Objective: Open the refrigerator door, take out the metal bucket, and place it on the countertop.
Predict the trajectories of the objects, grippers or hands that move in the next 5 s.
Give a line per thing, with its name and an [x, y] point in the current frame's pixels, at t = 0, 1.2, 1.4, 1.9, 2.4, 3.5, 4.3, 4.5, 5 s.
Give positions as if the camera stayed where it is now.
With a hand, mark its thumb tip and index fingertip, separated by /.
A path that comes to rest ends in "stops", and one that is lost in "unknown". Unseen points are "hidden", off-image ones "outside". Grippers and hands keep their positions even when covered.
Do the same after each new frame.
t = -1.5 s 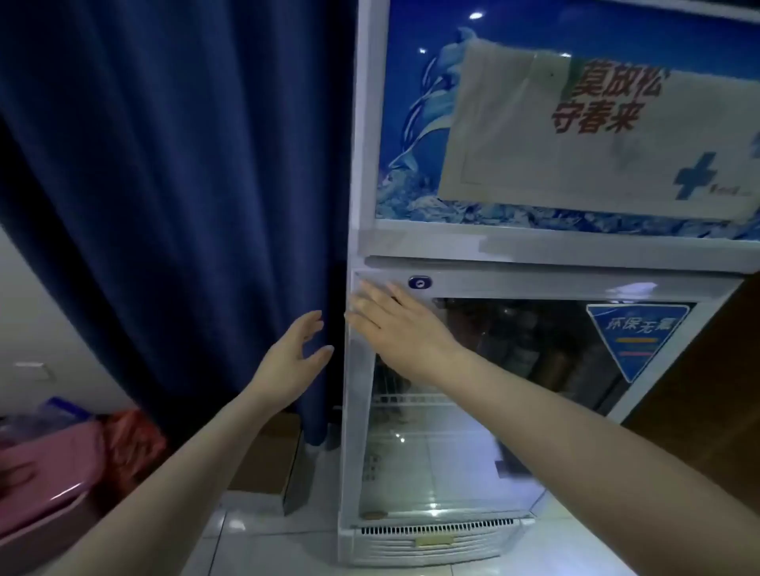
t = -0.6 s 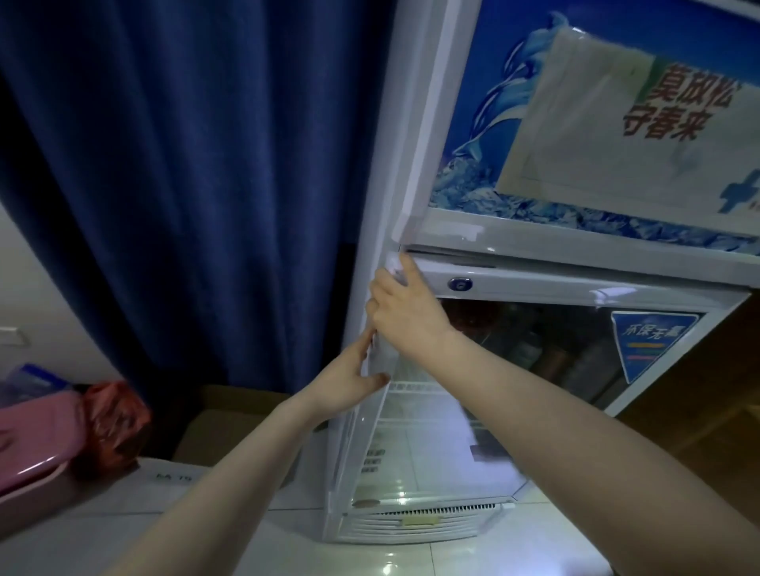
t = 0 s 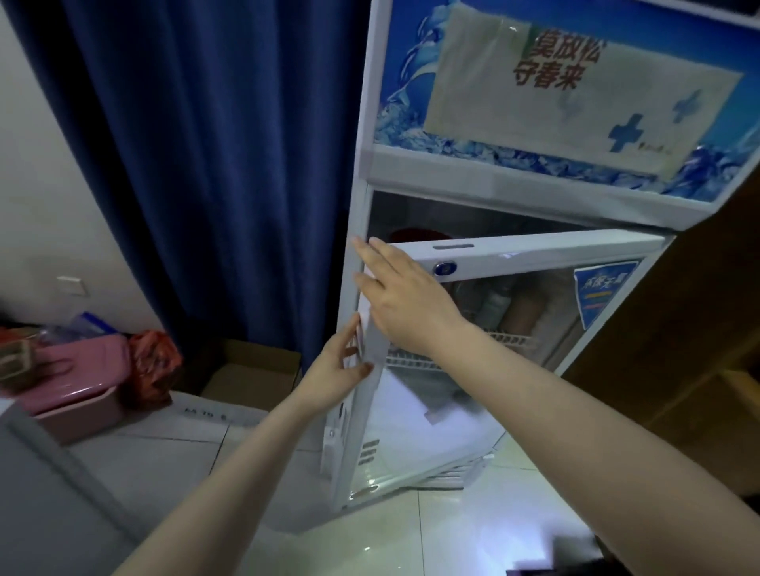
glass refrigerator door with white frame: [475, 362] outside outside [634, 454] stops
left hand: [374, 362]/[359, 312] outside outside outside/[505, 516] [428, 370]/[428, 339] [415, 249]/[399, 246] [419, 259]/[406, 250] [418, 260]/[402, 250] [428, 254]/[418, 237]
right hand: [378, 295]/[369, 279] outside outside outside/[634, 508] [498, 350]/[503, 322] [455, 261]/[464, 250] [460, 267]/[462, 262] [466, 269]/[467, 263] [482, 276]/[479, 268]

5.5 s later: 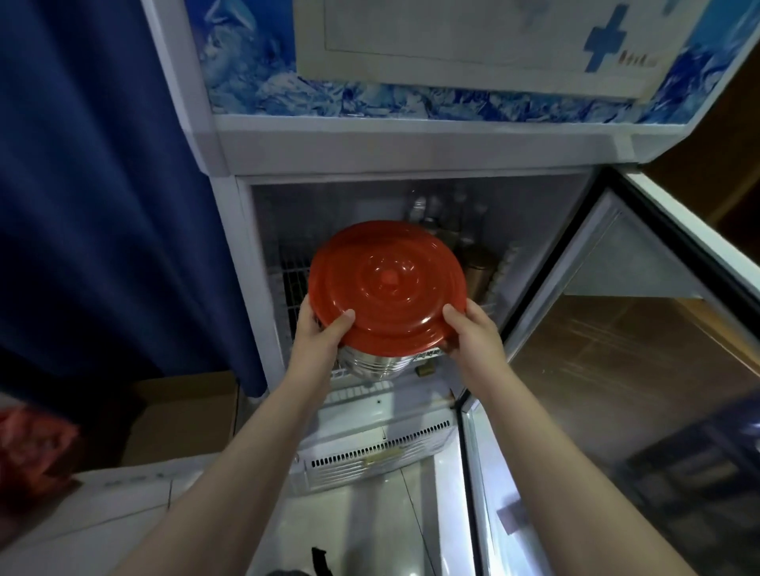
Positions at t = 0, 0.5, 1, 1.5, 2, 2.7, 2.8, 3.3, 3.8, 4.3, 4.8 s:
metal bucket: [379, 356] [369, 547] outside hidden hidden hidden hidden hidden hidden hidden hidden
round red lid: [387, 285] [369, 476] outside hidden hidden hidden hidden hidden hidden hidden hidden
left hand: [356, 308]/[333, 279] [335, 534]/[284, 482] outside unknown
right hand: [443, 306]/[437, 295] [437, 460]/[430, 447] outside unknown

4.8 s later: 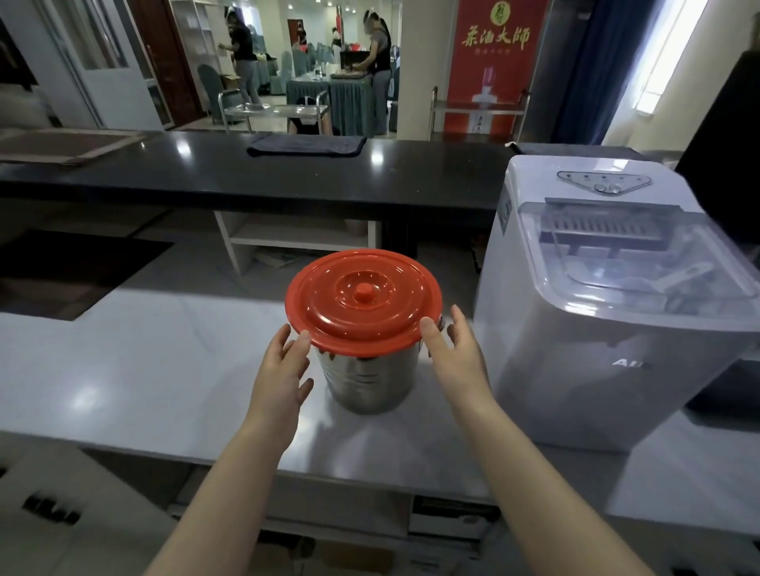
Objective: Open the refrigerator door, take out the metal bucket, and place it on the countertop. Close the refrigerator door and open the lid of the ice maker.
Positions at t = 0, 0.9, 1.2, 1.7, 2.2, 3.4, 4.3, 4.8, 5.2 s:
left hand: [306, 327]/[296, 319] outside outside unknown
right hand: [421, 314]/[453, 301] outside outside unknown

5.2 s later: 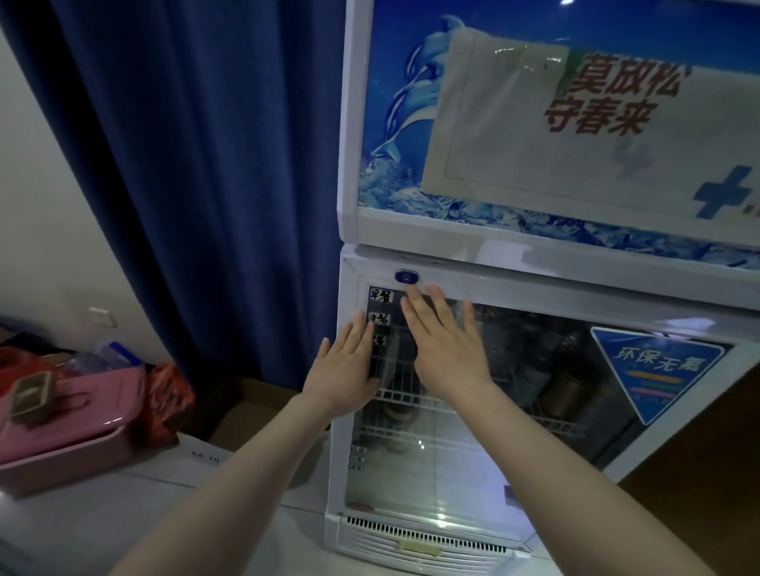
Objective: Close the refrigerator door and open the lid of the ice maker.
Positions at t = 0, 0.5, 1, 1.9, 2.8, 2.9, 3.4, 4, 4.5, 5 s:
left hand: [379, 374]/[370, 315] [368, 394]/[362, 331] outside/[89, 513] unknown
right hand: [427, 343]/[407, 290] [400, 373]/[385, 318] [184, 498]/[180, 435] unknown

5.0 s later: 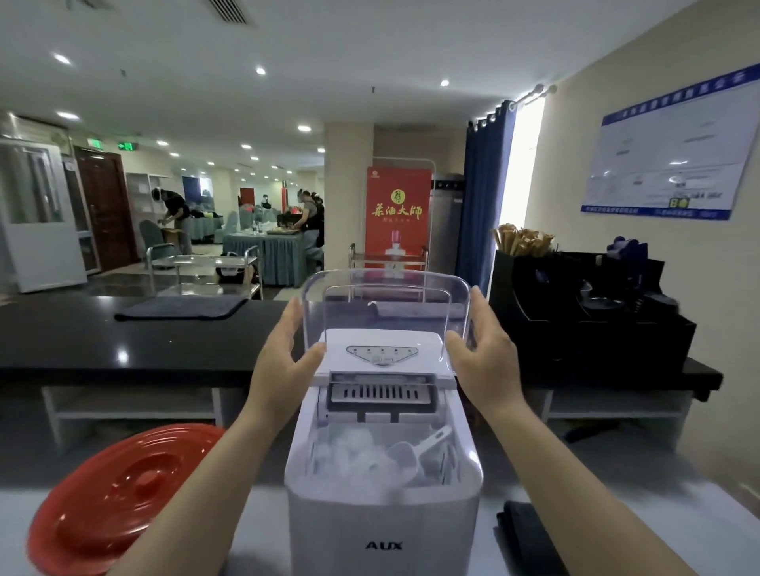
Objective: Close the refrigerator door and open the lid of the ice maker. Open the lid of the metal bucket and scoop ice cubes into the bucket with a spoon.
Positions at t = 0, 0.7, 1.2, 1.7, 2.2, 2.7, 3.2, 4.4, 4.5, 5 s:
round red lid: [125, 493] [125, 493] [125, 493] [125, 493] [128, 492] [139, 475] outside outside outside outside
left hand: [327, 344]/[301, 294] [328, 330]/[305, 288] [329, 339]/[304, 287] [166, 420]/[181, 378] [73, 521]/[85, 463] [60, 503]/[62, 456] outside outside outside outside
right hand: [452, 332]/[474, 286] [436, 323]/[455, 281] [418, 328]/[437, 278] [234, 387]/[232, 353] [148, 502]/[188, 455] [200, 476]/[206, 444] [71, 451]/[66, 439] [52, 543]/[77, 505] [64, 559]/[97, 526] outside/[105, 533]

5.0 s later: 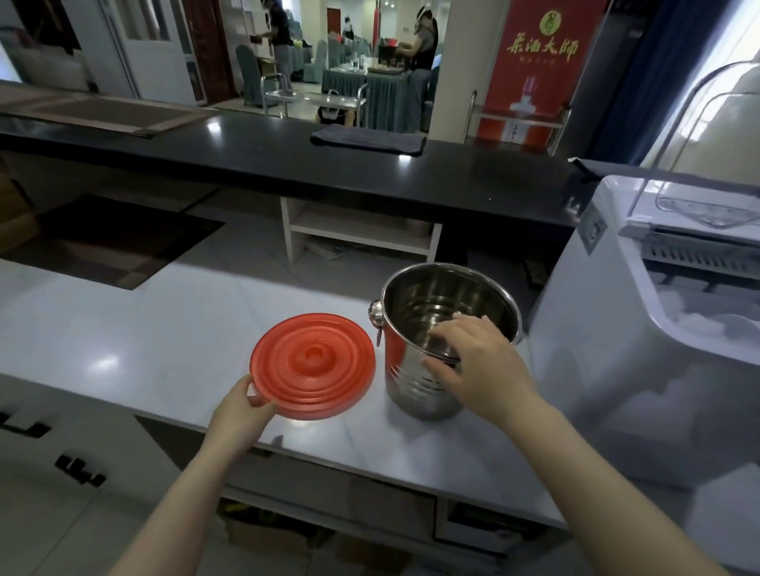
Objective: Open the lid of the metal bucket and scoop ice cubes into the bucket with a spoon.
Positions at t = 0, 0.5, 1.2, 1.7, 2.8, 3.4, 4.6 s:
white plastic ice scoop: [757, 331] [757, 331] [752, 332] [749, 332] [733, 327] [736, 321] outside
left hand: [287, 396]/[266, 372] [398, 377]/[391, 346] [648, 346]/[666, 314] [707, 321]/[652, 259] [736, 354]/[656, 252] [728, 354]/[696, 262] [722, 362]/[676, 292]
right hand: [423, 358]/[430, 332] [532, 361]/[521, 322] outside outside outside outside outside

